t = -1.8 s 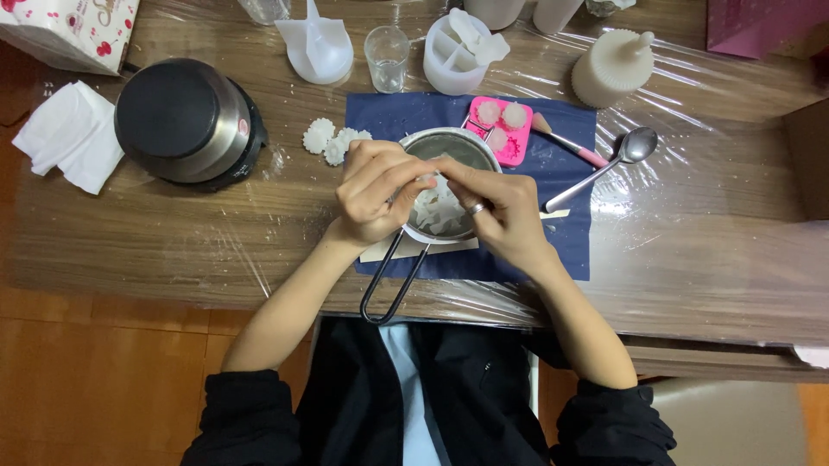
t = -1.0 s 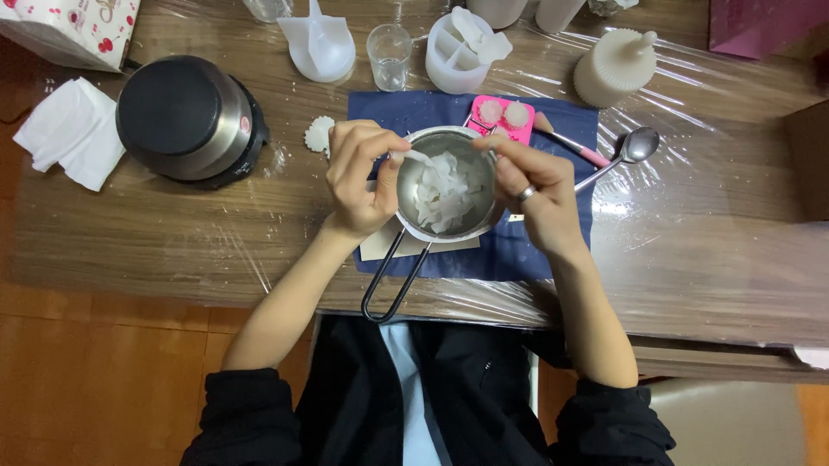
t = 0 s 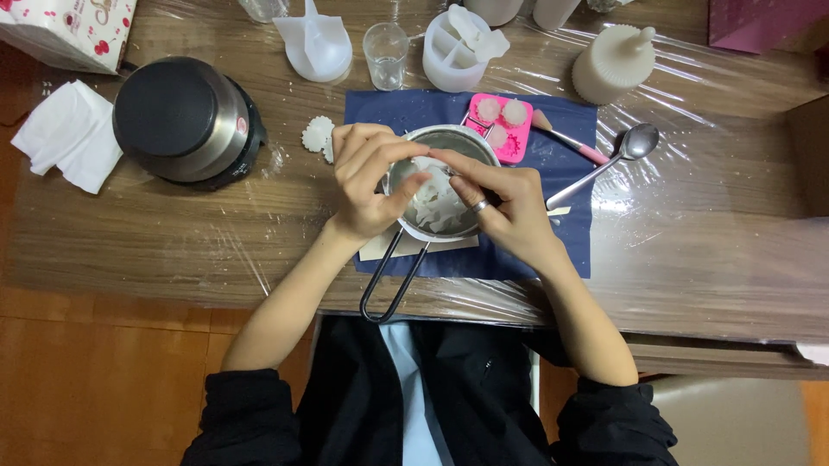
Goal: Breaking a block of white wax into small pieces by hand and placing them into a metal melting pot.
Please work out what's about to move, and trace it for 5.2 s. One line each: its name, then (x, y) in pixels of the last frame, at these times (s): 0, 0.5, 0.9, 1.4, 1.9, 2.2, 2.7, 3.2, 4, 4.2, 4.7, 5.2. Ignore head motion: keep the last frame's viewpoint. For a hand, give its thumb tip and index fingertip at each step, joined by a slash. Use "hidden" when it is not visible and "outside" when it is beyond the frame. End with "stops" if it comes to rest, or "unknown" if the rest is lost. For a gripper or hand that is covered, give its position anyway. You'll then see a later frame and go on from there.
left hand: (430, 174)/(426, 150) (429, 168)/(425, 160) (427, 174)/(428, 165) (429, 171)/(433, 157) (434, 170)/(437, 159) (438, 173)/(441, 163) (438, 173)/(432, 162) (437, 166)/(431, 168) (429, 173)/(435, 170) (416, 165)/(430, 153) (432, 172)/(436, 144) (428, 160)/(431, 151)
right hand: (450, 180)/(431, 150) (450, 179)/(432, 161) (462, 175)/(439, 164) (455, 186)/(438, 165) (455, 183)/(436, 166) (454, 178)/(431, 161) (452, 185)/(439, 157) (447, 184)/(425, 164) (461, 174)/(442, 155) (466, 170)/(442, 151) (450, 184)/(436, 162) (454, 177)/(439, 152)

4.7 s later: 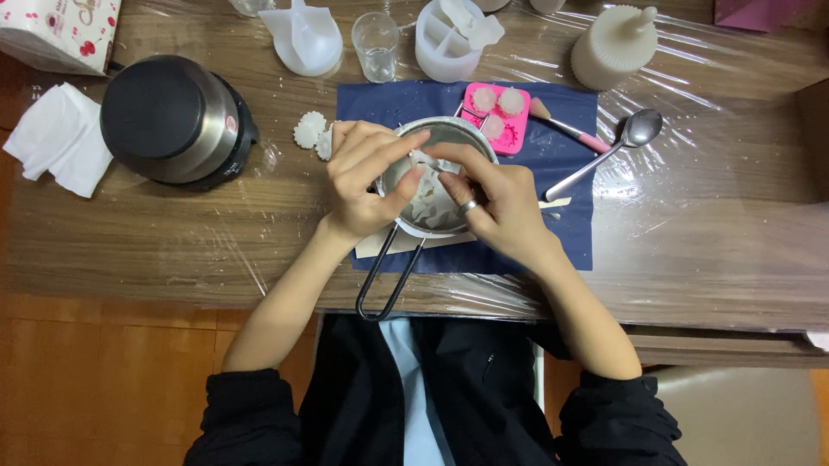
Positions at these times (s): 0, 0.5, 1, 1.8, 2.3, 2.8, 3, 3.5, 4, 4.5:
left hand: (423, 167)/(427, 137) (419, 155)/(423, 145) (416, 151)/(418, 135) (419, 150)/(426, 134) (420, 152)/(427, 136) (421, 153)/(430, 139) (421, 155)/(433, 140) (415, 153)/(429, 142) (420, 155)/(427, 141) (424, 155)/(435, 149)
right hand: (443, 178)/(428, 156) (447, 171)/(431, 146) (446, 173)/(429, 152) (456, 175)/(427, 156) (454, 170)/(433, 154) (452, 170)/(434, 159) (451, 170)/(435, 160) (463, 160)/(442, 149) (448, 173)/(430, 147) (452, 174)/(433, 160)

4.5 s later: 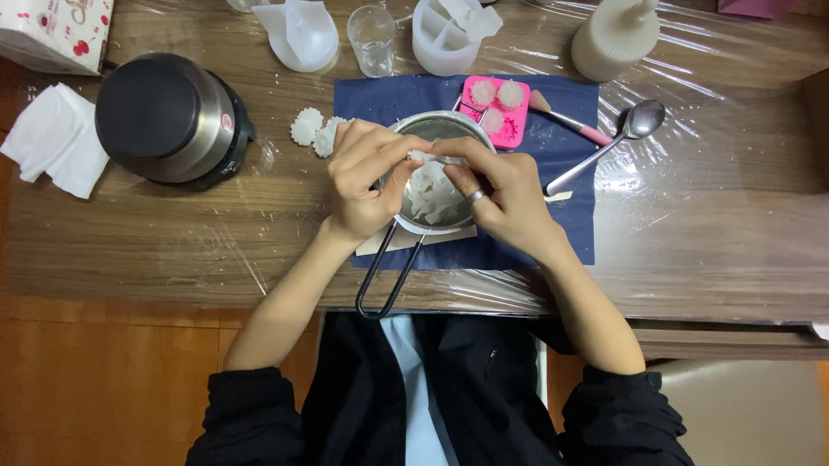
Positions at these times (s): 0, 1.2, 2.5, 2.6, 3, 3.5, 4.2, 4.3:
left hand: (421, 150)/(432, 145) (423, 170)/(438, 164) (434, 164)/(432, 157) (432, 164)/(421, 159) (436, 162)/(415, 159) (431, 160)/(417, 165) (432, 160)/(429, 166) (433, 158)/(431, 162)
right hand: (451, 170)/(431, 156) (453, 174)/(433, 173) (456, 161)/(438, 162) (460, 157)/(438, 164) (452, 172)/(427, 139) (442, 175)/(415, 148) (451, 173)/(429, 151) (446, 168)/(422, 141)

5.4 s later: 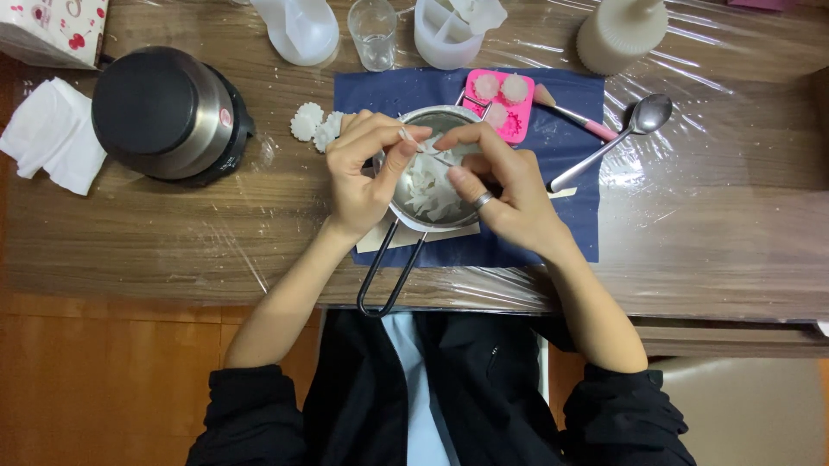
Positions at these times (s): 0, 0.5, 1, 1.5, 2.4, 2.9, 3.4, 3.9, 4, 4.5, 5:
white wax piece: (408, 137) (421, 148) (430, 158) (430, 163) (414, 161) (410, 152) (410, 147) (418, 154) (420, 156) (428, 163) (438, 169)
thin metal carving tool: (447, 162) (496, 188) (498, 189) (504, 185) (522, 175) (551, 151) (578, 130) (642, 150) (631, 148) (563, 157) (592, 172)
short candle wick: hidden hidden hidden (452, 171) (509, 112) (548, 71) (538, 98) (559, 109) (559, 117) stops
left hand: (415, 136)/(432, 134) (440, 155)/(441, 147) (443, 158)/(448, 161) (445, 163)/(447, 164) (430, 165)/(419, 175) (414, 158)/(421, 169) (424, 153)/(407, 173) (424, 162)/(408, 181) (423, 160)/(410, 176) (430, 160)/(423, 176) (435, 169)/(435, 180)
right hand: (452, 171)/(440, 149) (445, 163)/(448, 160) (453, 163)/(452, 178) (461, 160)/(461, 186) (472, 145)/(473, 152) (570, 85)/(567, 93) (567, 118)/(547, 108) (573, 96)/(589, 101) (577, 80)/(595, 80) (458, 179)/(444, 152) (453, 163)/(449, 168)

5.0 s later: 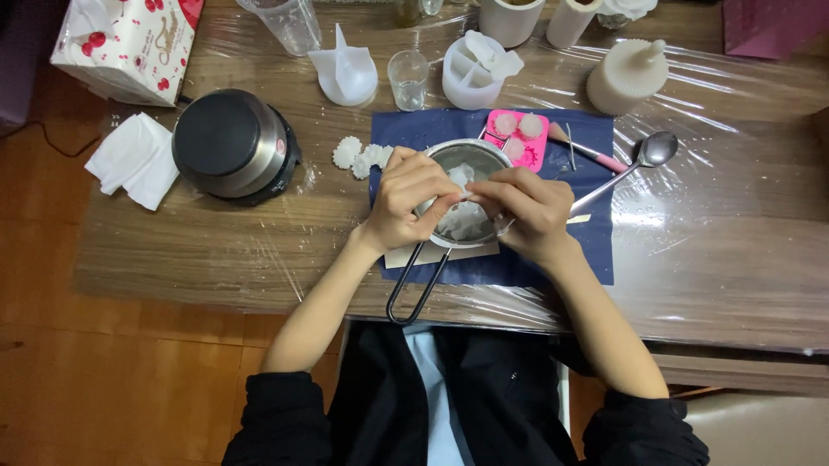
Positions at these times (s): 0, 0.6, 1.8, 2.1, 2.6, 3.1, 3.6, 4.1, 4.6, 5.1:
thin metal carving tool: (602, 195) (626, 209) (592, 229) stops
left hand: (461, 191)/(461, 201) (462, 187)/(464, 191) (462, 184)/(461, 190) (459, 183)/(458, 191) (457, 180)/(452, 191) (465, 185)/(458, 190) (466, 185)/(463, 188) (438, 176)/(431, 197) (452, 172)/(444, 186) (462, 191)/(457, 160)
right hand: (477, 187)/(473, 191) (560, 174)/(569, 173) (468, 193)/(468, 170) (488, 188)/(465, 183) (473, 185)/(473, 186) (469, 190)/(470, 180) (466, 189)/(468, 198) (496, 165)/(490, 174) (467, 210)/(469, 184) (453, 213)/(468, 168)

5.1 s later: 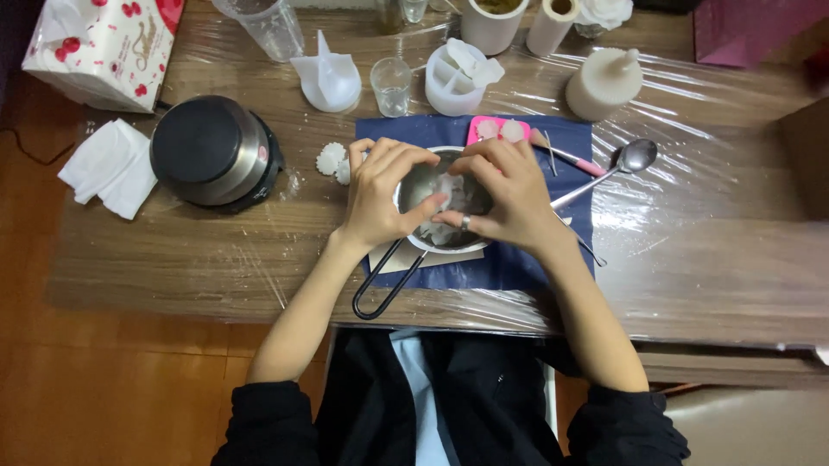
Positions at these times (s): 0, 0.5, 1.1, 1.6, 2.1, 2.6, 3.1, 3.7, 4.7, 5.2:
left hand: (445, 196)/(439, 165) (438, 182)/(448, 172) (443, 193)/(447, 187) (435, 181)/(434, 184) (449, 196)/(439, 189) (454, 208)/(444, 199) (455, 216)/(445, 202) (451, 198)/(448, 195) (456, 200)/(440, 195) (448, 190)/(432, 200)
right hand: (436, 218)/(450, 173) (454, 181)/(453, 179) (455, 183)/(453, 188) (468, 186)/(473, 198) (441, 202)/(453, 196) (452, 192)/(456, 199) (463, 183)/(460, 203) (459, 182)/(463, 191) (452, 182)/(460, 183) (452, 181)/(461, 186)

